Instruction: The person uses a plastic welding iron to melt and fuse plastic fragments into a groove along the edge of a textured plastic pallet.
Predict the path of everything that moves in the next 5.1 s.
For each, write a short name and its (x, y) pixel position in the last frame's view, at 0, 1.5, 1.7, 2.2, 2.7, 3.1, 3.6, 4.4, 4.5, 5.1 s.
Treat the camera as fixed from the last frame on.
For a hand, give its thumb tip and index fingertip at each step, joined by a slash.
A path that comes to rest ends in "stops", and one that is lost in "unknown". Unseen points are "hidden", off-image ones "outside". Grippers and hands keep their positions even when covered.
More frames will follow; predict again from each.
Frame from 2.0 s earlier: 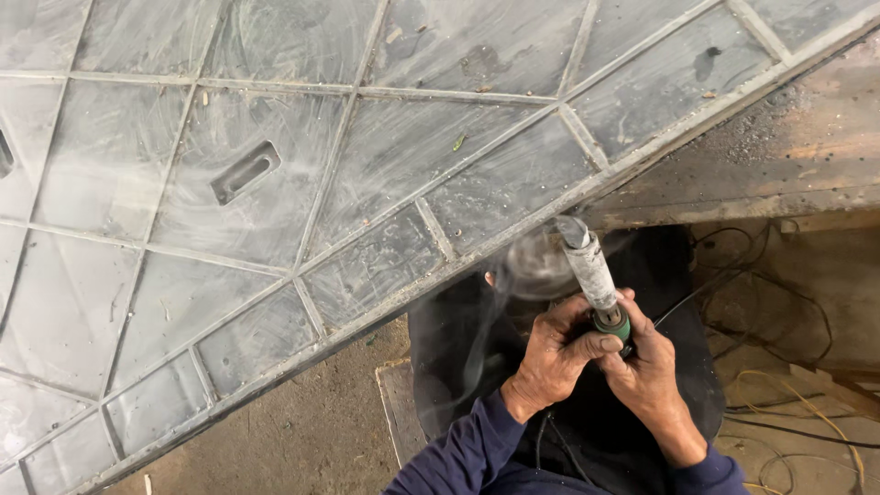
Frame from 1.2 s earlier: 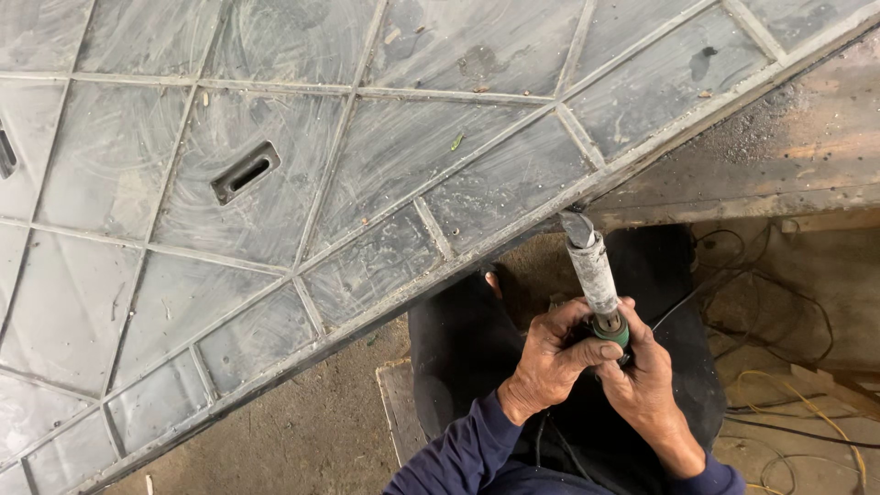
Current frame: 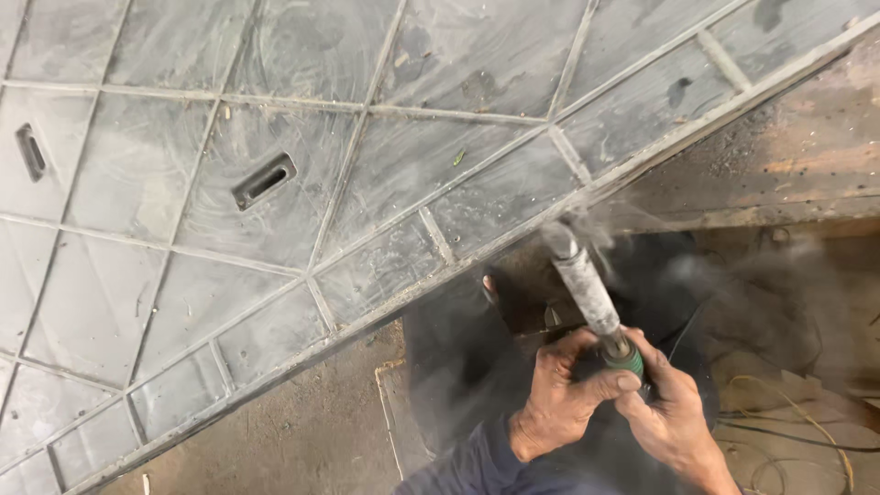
plastic welding iron with green handle: (597, 309) outside outside outside outside outside outside outside outside outside
crumpled wet grey rag: hidden outside outside outside outside outside outside outside outside (834, 43)
left hand: (633, 392)/(635, 383) outside outside outside outside outside outside outside outside (816, 65)/(842, 3)
right hand: (621, 385)/(633, 335) outside outside outside outside outside outside outside outside outside

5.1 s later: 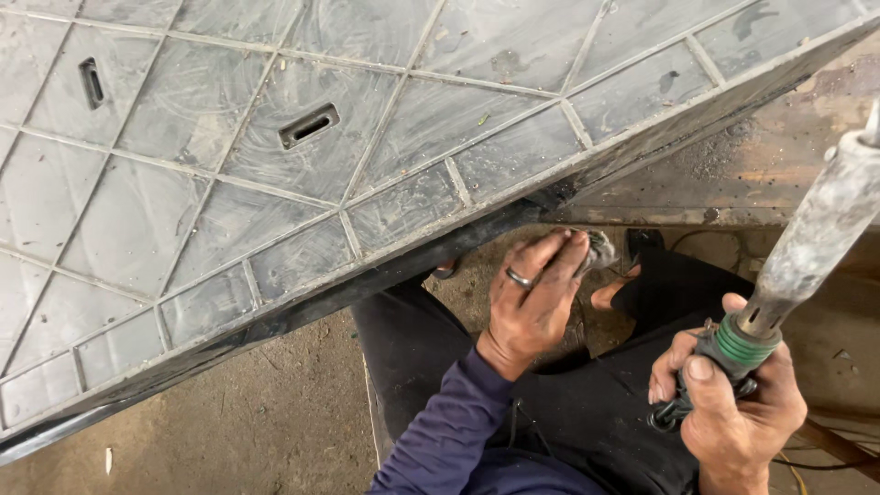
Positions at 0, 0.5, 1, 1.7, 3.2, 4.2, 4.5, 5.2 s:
plastic welding iron with green handle: (787, 282) (635, 407) (552, 433) (591, 393) (524, 399) (507, 396) (506, 397) (537, 399)
crumpled wet grey rag: (593, 250) (499, 317) (409, 372) (462, 404) (415, 407) (408, 428) (352, 388) hidden
left hand: (593, 258)/(586, 229) (498, 322)/(485, 309) (421, 396)/(405, 380) (474, 414)/(478, 394) (432, 403)/(431, 365) (425, 421)/(429, 397) (368, 387)/(357, 363) (390, 346)/(391, 322)
right hand: (697, 355)/(727, 304) (600, 486)/(619, 416) outside/(559, 448) (635, 464)/(640, 405) (526, 453)/(526, 408) (508, 447)/(513, 400) (506, 454)/(513, 405) (547, 456)/(562, 413)

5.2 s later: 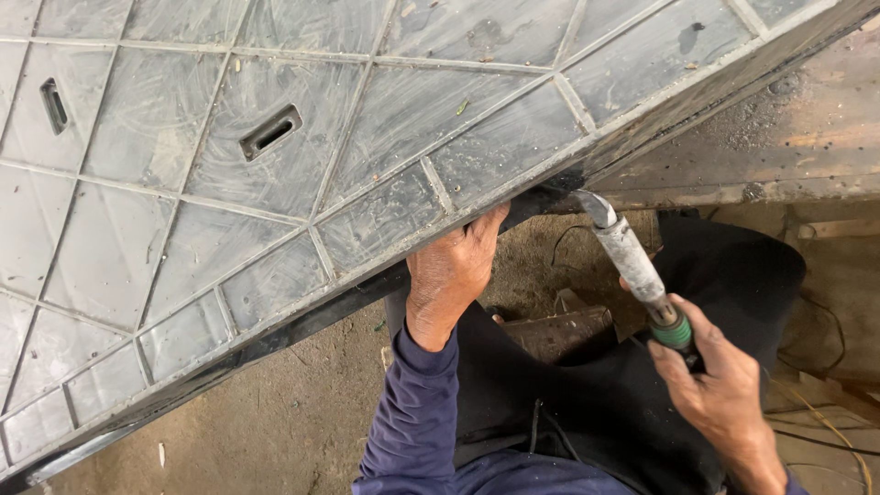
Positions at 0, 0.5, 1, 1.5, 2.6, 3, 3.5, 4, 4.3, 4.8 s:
plastic welding iron with green handle: (646, 285) (670, 271) (646, 275) (635, 284) (623, 284) (622, 286) (628, 308) (624, 278) (622, 278) (616, 279)
left hand: (490, 220)/(500, 186) (482, 220)/(488, 185) (483, 223)/(490, 189) (506, 205)/(511, 179) (491, 223)/(506, 187) (492, 218)/(503, 182) (494, 225)/(499, 189) (491, 228)/(499, 191) stops
right hand: (656, 342)/(680, 297) (691, 312)/(716, 262) (662, 322)/(685, 274) (648, 346)/(665, 297) (624, 345)/(635, 299) (625, 342)/(651, 301) (619, 363)/(631, 319) (628, 323)/(651, 283) (622, 323)/(647, 282) (616, 330)/(638, 289)

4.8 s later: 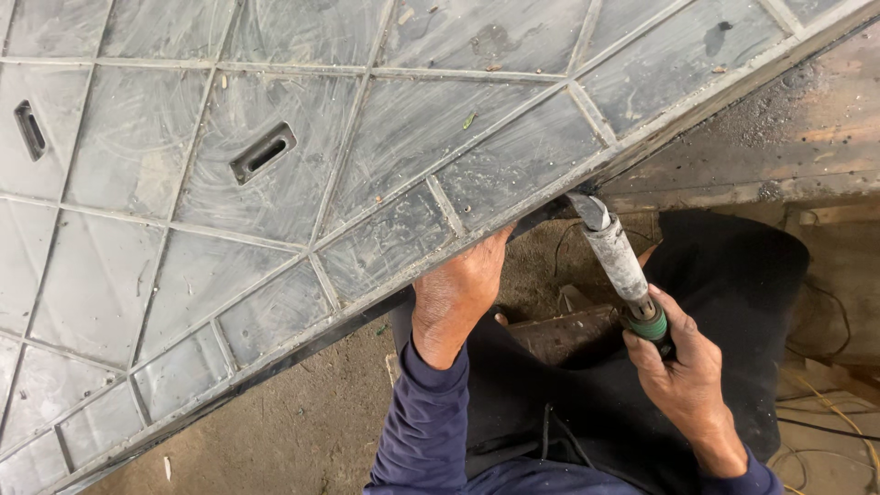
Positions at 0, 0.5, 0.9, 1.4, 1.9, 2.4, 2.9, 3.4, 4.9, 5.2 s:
plastic welding iron with green handle: (628, 281) (635, 286) (644, 289) (649, 287) (653, 309) (669, 292) (651, 293) (707, 315) (679, 313) (650, 311)
crumpled wet grey rag: hidden hidden hidden hidden hidden hidden hidden (587, 195) (581, 225) (520, 301)
left hand: (494, 235)/(508, 199) (502, 231)/(509, 196) (508, 229)/(501, 192) (507, 228)/(500, 191) (499, 236)/(509, 199) (499, 231)/(507, 193) (476, 254)/(495, 223) (580, 212)/(562, 194) (576, 245)/(576, 224) (543, 302)/(525, 283)
right hand: (631, 334)/(653, 291) (635, 335)/(665, 296) (642, 343)/(671, 299) (653, 348)/(669, 300) (658, 375)/(669, 323) (673, 359)/(684, 302) (662, 362)/(673, 307) (694, 372)/(695, 341) (673, 387)/(688, 330) (659, 393)/(681, 332)

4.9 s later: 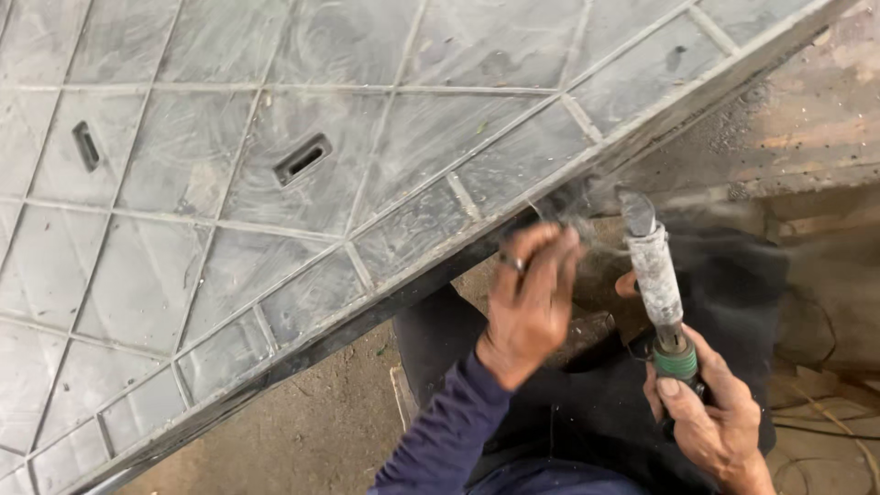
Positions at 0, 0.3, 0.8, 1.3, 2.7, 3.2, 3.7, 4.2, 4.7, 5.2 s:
plastic welding iron with green handle: (664, 311) (639, 312) (640, 310) (636, 309) (721, 285) (693, 270) (705, 236) (711, 229) stops
crumpled wet grey rag: (571, 231) (522, 301) hidden hidden hidden hidden hidden hidden hidden hidden
left hand: (568, 249)/(567, 229) (542, 301)/(525, 284) (482, 236)/(473, 213) (480, 233)/(469, 212) (471, 234)/(462, 213) (476, 227)/(468, 211) (471, 218)/(469, 204) (466, 224)/(464, 205) (467, 224)/(466, 217) (517, 234)/(508, 218)
right hand: (664, 378)/(673, 327) (652, 387)/(668, 330) (641, 386)/(665, 330) (644, 382)/(650, 326) (771, 351)/(779, 287) (740, 314)/(749, 257) (776, 279)/(763, 233) (773, 256)/(755, 216) (764, 232)/(746, 192) (768, 252)/(751, 207)

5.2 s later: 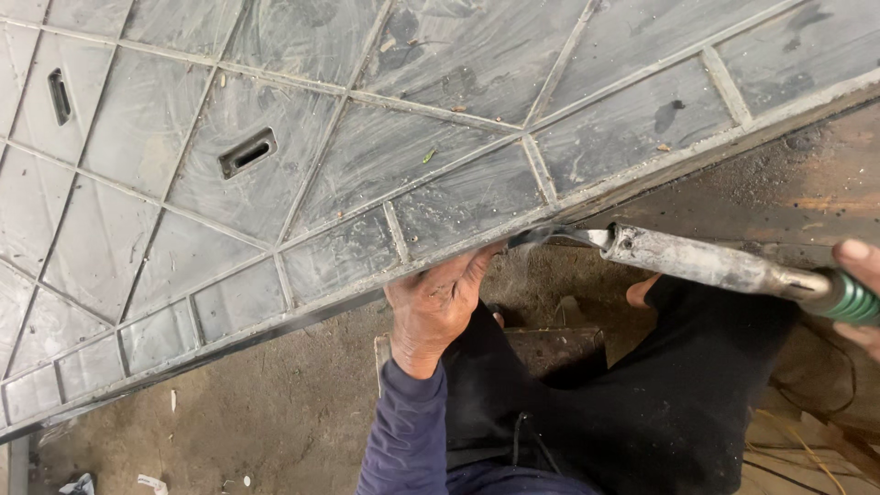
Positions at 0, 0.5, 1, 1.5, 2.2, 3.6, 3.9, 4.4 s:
plastic welding iron with green handle: (747, 274) (668, 308) (632, 320) (632, 306) (605, 310) (608, 355) (604, 354) (612, 361)
left hand: (491, 256)/(485, 236) (489, 253)/(481, 232) (479, 251)/(474, 233) (482, 256)/(475, 235) (481, 246)/(469, 228) (488, 260)/(483, 236) (483, 260)/(462, 229) (485, 264)/(476, 233)
right hand: (808, 313)/(804, 258) (701, 360)/(732, 302) (655, 382)/(676, 335) (649, 356)/(665, 312) (627, 352)/(628, 306) (600, 428)/(626, 379) (598, 425)/(633, 382) (600, 428)/(635, 384)

